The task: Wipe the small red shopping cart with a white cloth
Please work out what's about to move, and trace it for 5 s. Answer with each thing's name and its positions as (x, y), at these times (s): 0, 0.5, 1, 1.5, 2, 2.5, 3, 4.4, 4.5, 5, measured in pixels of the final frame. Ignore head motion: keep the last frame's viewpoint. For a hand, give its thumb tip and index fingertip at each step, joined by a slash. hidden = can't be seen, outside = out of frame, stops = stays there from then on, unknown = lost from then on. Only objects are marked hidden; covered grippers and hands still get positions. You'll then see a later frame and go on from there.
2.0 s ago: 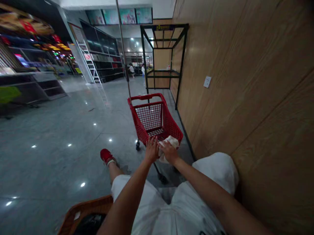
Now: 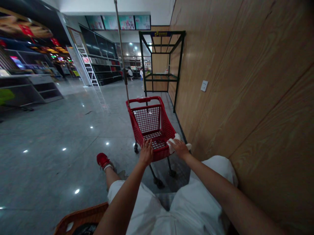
small red shopping cart: (152, 129) (152, 129) (153, 129) (154, 129) (153, 129) (158, 128) (163, 127) (157, 130) (158, 130) (160, 129)
white cloth: (176, 143) (173, 146) (171, 148) (176, 145) (173, 145) (166, 147) (176, 141) (164, 135) (166, 133) (174, 128)
left hand: (151, 148)/(152, 140) (153, 149)/(153, 141) (158, 148)/(157, 141) (158, 148)/(157, 140) (145, 147)/(146, 139) (160, 151)/(158, 145) (166, 149)/(164, 148) (155, 154)/(154, 141) (155, 156)/(154, 141) (152, 156)/(151, 140)
right hand: (175, 147)/(168, 141) (167, 149)/(164, 145) (165, 151)/(161, 147) (170, 148)/(168, 146) (167, 149)/(162, 147) (164, 151)/(158, 150) (176, 144)/(169, 143) (164, 138)/(157, 136) (166, 137)/(160, 136) (173, 132)/(167, 129)

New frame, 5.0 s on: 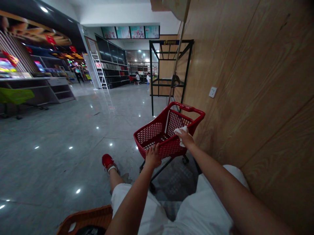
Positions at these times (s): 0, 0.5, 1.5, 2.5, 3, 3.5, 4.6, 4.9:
small red shopping cart: (167, 133) (167, 133) (167, 134) (168, 136) (167, 136) (158, 134) (150, 135) (148, 137)
white cloth: (181, 133) (181, 135) (182, 135) (195, 128) (194, 129) (182, 137) (177, 119) (181, 125)
left hand: (158, 160)/(158, 144) (156, 160)/(157, 144) (156, 160)/(156, 145) (168, 156)/(166, 142) (152, 151)/(157, 140) (164, 133)/(161, 123) (170, 136)/(168, 137) (162, 138)/(161, 143)
right hand: (180, 137)/(174, 134) (184, 136)/(177, 132) (179, 139)/(173, 136) (190, 131)/(186, 130) (194, 129)/(188, 129) (185, 133)/(175, 130) (174, 120)/(169, 119) (166, 127)/(164, 125)

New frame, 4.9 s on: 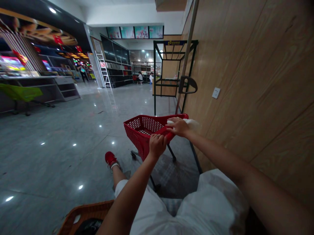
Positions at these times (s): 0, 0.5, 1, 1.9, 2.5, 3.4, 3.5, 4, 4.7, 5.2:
small red shopping cart: (152, 135) (157, 132) (153, 133) (152, 135) (163, 136) (172, 138) stops
white cloth: (184, 124) (184, 125) (195, 126) (189, 133) (173, 134) (178, 143) (186, 145) (162, 142) (183, 149) (165, 146)
left hand: (165, 136)/(165, 141) (150, 133)/(150, 140) (169, 124)/(169, 120) (164, 130)/(164, 133) (155, 125)/(156, 129) (160, 134)/(160, 139) stops
right hand: (170, 126)/(168, 124) (178, 122)/(172, 119) (176, 123)/(171, 118) (179, 129)/(173, 126) (170, 125)/(167, 125) (175, 143)/(171, 140) (182, 143)/(178, 139) (162, 141)/(159, 132) (180, 145)/(180, 142) (163, 141)/(161, 137)

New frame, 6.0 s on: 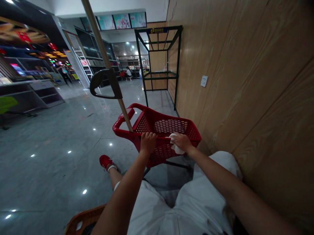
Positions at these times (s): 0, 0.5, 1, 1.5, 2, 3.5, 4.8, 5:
small red shopping cart: (158, 134) (158, 134) (155, 133) (152, 132) (148, 130) (151, 127) stops
white cloth: (177, 144) (163, 143) (166, 143) (188, 147) (180, 149) (176, 142) (164, 147) (173, 142)
left hand: (156, 137)/(155, 139) (155, 137)/(155, 138) (153, 136)/(153, 137) (146, 134)/(148, 135) (165, 141)/(165, 137) (156, 143)/(157, 140) (154, 146)/(156, 144) (156, 146)/(157, 143)
right hand: (172, 140)/(169, 138) (161, 138)/(158, 136) (163, 139)/(160, 135) (184, 142)/(181, 140) (176, 146)/(171, 141) (171, 145)/(165, 140) (167, 150)/(159, 145) (175, 146)/(167, 141)

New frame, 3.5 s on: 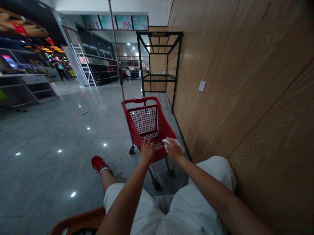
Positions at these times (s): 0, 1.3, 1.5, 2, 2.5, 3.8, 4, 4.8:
white cloth: (173, 145) (161, 150) (171, 145) (160, 154) (165, 157) (158, 157) (172, 149) (163, 151)
left hand: (153, 145)/(154, 143) (151, 149)/(153, 147) (152, 148)/(154, 146) (152, 148)/(153, 147) (153, 148)/(153, 147) (150, 151)/(151, 148) (151, 151)/(152, 152) (153, 150)/(155, 152)
right hand: (168, 149)/(162, 143) (164, 153)/(156, 148) (172, 149)/(165, 144) (162, 158)/(157, 144) (158, 150)/(154, 142) (158, 155)/(152, 150) (172, 149)/(165, 145) (164, 153)/(159, 149)

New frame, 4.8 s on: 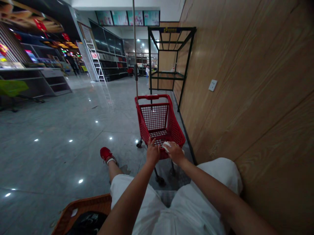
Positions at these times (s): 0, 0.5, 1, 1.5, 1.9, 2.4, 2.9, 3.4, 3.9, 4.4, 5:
small red shopping cart: (159, 127) (161, 127) (165, 128) (173, 127) (176, 128) (175, 127) (173, 127) (171, 129) (166, 131) stops
white cloth: (168, 147) (181, 146) (170, 145) (177, 139) (170, 144) (168, 144) (174, 142) (183, 133) (171, 135) stops
left hand: (159, 145)/(160, 147) (157, 145)/(159, 147) (142, 138)/(144, 134) (164, 146)/(164, 142) (166, 154)/(163, 141) (166, 154)/(163, 141) (171, 150)/(168, 144) (161, 151)/(160, 151) (163, 143)/(162, 133) (161, 150)/(161, 136) (161, 151)/(160, 136)
right hand: (169, 149)/(164, 145) (183, 147)/(176, 144) (174, 146)/(167, 143) (178, 141)/(171, 137) (173, 148)/(165, 143) (168, 150)/(162, 147) (176, 147)/(168, 142) (184, 136)/(176, 132) (173, 136)/(166, 133) (170, 139)/(163, 134) (170, 139)/(163, 134)

